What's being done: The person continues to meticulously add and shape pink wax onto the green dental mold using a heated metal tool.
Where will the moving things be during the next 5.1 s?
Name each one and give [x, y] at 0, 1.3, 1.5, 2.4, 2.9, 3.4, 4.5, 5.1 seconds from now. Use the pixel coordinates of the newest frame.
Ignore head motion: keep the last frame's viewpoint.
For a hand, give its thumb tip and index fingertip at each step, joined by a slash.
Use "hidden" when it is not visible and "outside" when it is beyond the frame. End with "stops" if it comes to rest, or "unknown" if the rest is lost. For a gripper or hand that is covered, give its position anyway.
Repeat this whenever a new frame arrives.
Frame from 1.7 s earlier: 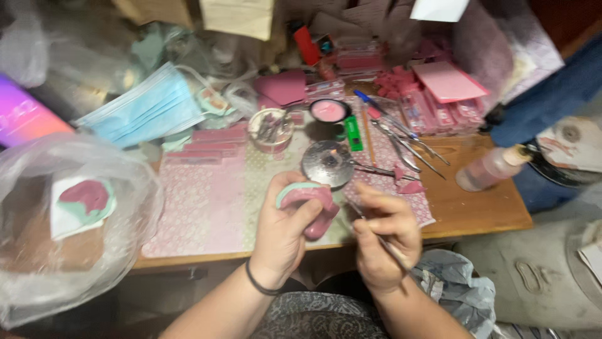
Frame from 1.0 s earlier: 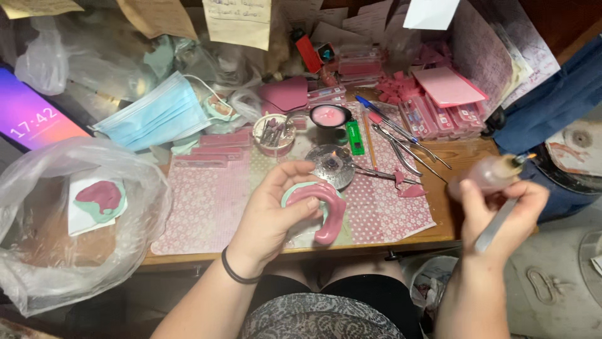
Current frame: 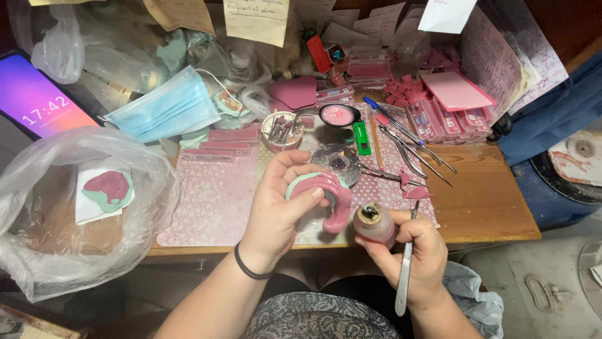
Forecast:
green dental mold with pink wax: [325, 195] [359, 228] [358, 236] [354, 230] [343, 208] [343, 211] [345, 217] [350, 212]
metal scalpel: [406, 260] [427, 253] [424, 254] [418, 249] [422, 228] [412, 244] [410, 241] [413, 249]
plastic alcohol torch bottle: [373, 223] [497, 182] stops
left hand: [321, 192]/[306, 161] [365, 230]/[371, 198] [367, 256]/[369, 221] [367, 240]/[352, 218] [348, 221]/[346, 201] [349, 226]/[347, 204] [355, 232]/[348, 208] [360, 223]/[351, 201]
right hand: [361, 239]/[404, 242] [381, 231]/[408, 234] [374, 237]/[404, 239] [376, 244]/[398, 231] [387, 220]/[392, 202] [367, 227]/[386, 231] [370, 229]/[389, 233] [377, 228]/[394, 235]

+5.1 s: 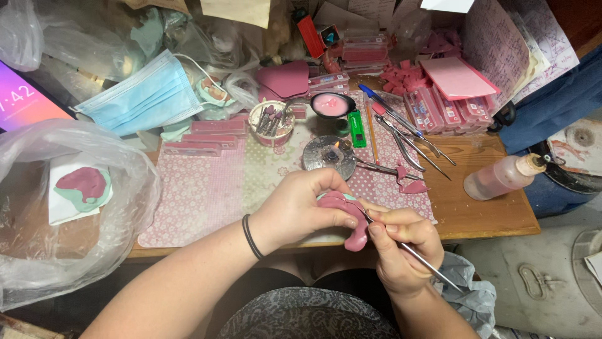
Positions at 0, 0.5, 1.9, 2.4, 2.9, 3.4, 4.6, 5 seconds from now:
metal scalpel: [412, 251] [415, 253] [468, 258] [407, 273] [371, 250] [552, 279] [445, 267] [395, 261]
left hand: [356, 222]/[347, 199] [357, 219]/[346, 195] [355, 222]/[343, 199] [354, 217]/[347, 201] [343, 213]/[345, 194] [350, 216]/[350, 202] [348, 213]/[347, 195] [350, 210]/[347, 195]
right hand: [374, 229]/[393, 236] [381, 230]/[395, 234] [436, 217]/[465, 233] [382, 212]/[408, 241] [365, 192]/[377, 222] [559, 259]/[569, 260] [418, 222]/[407, 200] [357, 228]/[373, 231]

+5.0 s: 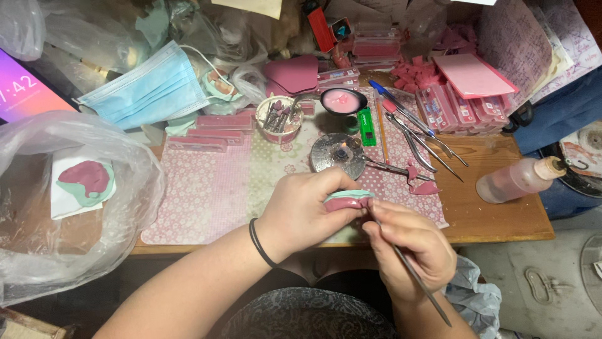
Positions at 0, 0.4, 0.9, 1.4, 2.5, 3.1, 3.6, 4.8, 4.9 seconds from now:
green dental mold with pink wax: [349, 202] [347, 201] [345, 202] [343, 200] [346, 201] [350, 203] [352, 201] [353, 215] [354, 218]
metal scalpel: [407, 265] [401, 264] [405, 260] [396, 261] [395, 265] [408, 261] [410, 261] [442, 257] [446, 257]
left hand: [360, 210]/[356, 194] [357, 210]/[355, 193] [355, 209]/[349, 195] [352, 208]/[349, 193] [353, 209]/[350, 193] [353, 205]/[349, 195] [353, 202]/[348, 196] [368, 226]/[366, 211] [364, 232]/[367, 214]
right hand: [367, 229]/[384, 232] [363, 229]/[385, 241] [363, 226]/[384, 239] [357, 223]/[377, 239] [359, 226]/[381, 240] [365, 224]/[387, 239] [366, 222]/[384, 242] [384, 242]/[406, 241] [388, 248]/[411, 247]

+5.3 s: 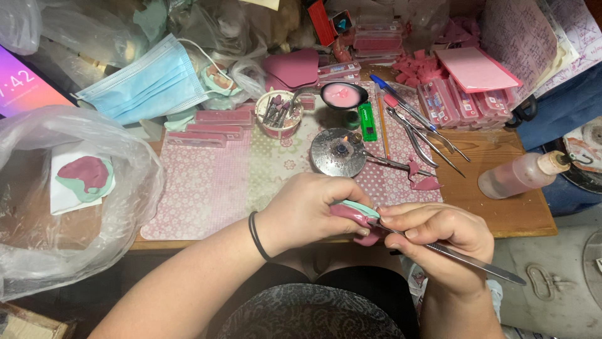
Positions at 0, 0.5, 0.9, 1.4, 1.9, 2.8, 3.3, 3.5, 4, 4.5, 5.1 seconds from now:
green dental mold with pink wax: [356, 216] [355, 218] [354, 218] [357, 215] [353, 211] [353, 208] [352, 188] [332, 172] [320, 164] [344, 182] [373, 201]
metal scalpel: [450, 252] [447, 251] [444, 251] [440, 265] [429, 262] [421, 258] [484, 276] [444, 270] [375, 259] [560, 293] [494, 236]
plastic alcohol torch bottle: [519, 175] [519, 175] [519, 175] [519, 175] [519, 175] [519, 175] [519, 175] [519, 175] [519, 175] [519, 175] [496, 191]
left hand: [363, 230]/[366, 210] [360, 231]/[363, 212] [362, 233]/[363, 212] [366, 228]/[360, 209] [368, 219]/[362, 206] [369, 216]/[361, 201] [354, 193]/[348, 163] [330, 168]/[322, 135] [322, 157]/[313, 128] [344, 184]/[346, 137] [366, 195]/[369, 163]
right hand: [388, 245]/[411, 242] [382, 239]/[411, 244] [381, 237]/[408, 244] [395, 235]/[420, 244] [384, 234]/[403, 241] [389, 232]/[408, 241] [473, 243]/[468, 222] [385, 269]/[365, 243] [348, 246]/[386, 196] [575, 257]/[555, 255] [469, 200]/[518, 211]

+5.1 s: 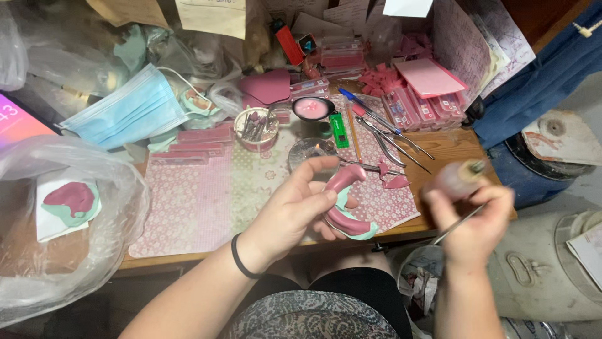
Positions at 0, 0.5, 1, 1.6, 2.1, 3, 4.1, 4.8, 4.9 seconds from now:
green dental mold with pink wax: [344, 201] [350, 209] [350, 211] [362, 231] [363, 222] [365, 224] [362, 227] [351, 223] [349, 224]
metal scalpel: [458, 224] [407, 242] [412, 251] [498, 199] [425, 240] [398, 248] [400, 252] [530, 237] [550, 238]
plastic alcohol torch bottle: [454, 183] [382, 211] [389, 221] [487, 170] stops
left hand: [336, 195]/[339, 167] [343, 198]/[334, 165] [341, 201]/[330, 174] [362, 208]/[364, 207] [359, 199]/[364, 197] [359, 201]/[368, 191] [354, 201]/[361, 199] [350, 207]/[356, 200] [350, 205]/[359, 200]
right hand: [434, 194]/[475, 200] [369, 228]/[409, 232] [379, 234]/[414, 242] [470, 181]/[514, 182] [405, 232]/[411, 221] [368, 230]/[384, 235] [382, 238]/[399, 242] [568, 229]/[507, 189] [591, 237]/[527, 204]

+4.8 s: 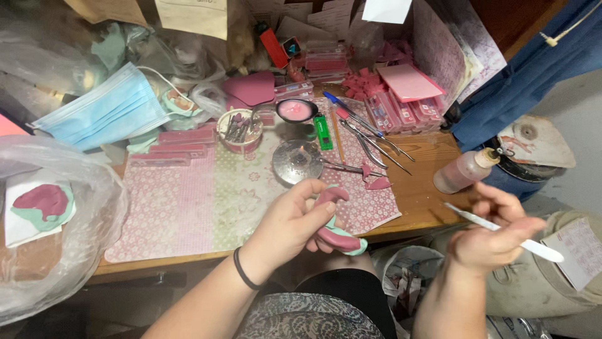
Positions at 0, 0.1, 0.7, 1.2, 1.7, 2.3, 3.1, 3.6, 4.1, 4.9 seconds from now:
green dental mold with pink wax: [335, 222] [333, 223] [331, 212] [330, 194] [330, 195] [322, 215] [308, 210] stops
metal scalpel: [504, 233] [523, 234] [478, 203] [395, 234] [394, 235] [474, 196] [382, 212] [364, 237] [357, 234] [363, 237]
plastic alcohol torch bottle: [464, 171] [464, 171] [462, 173] [359, 217] [356, 218] [456, 170] [442, 167] stops
left hand: [334, 206]/[340, 200] [334, 205]/[343, 199] [335, 213]/[334, 201] [324, 207]/[313, 151] [329, 206]/[315, 153] [338, 208]/[338, 208] [319, 202]/[312, 210] [323, 207]/[306, 204] [322, 208]/[299, 208] [323, 206]/[307, 207]
right hand: [539, 225]/[483, 187] [559, 232]/[502, 202] [446, 175]/[484, 188] [344, 235]/[388, 233] [339, 233]/[385, 237] [444, 172]/[481, 183] [363, 207]/[362, 186] [334, 225]/[349, 227] [326, 219]/[340, 226] [336, 220]/[350, 233]

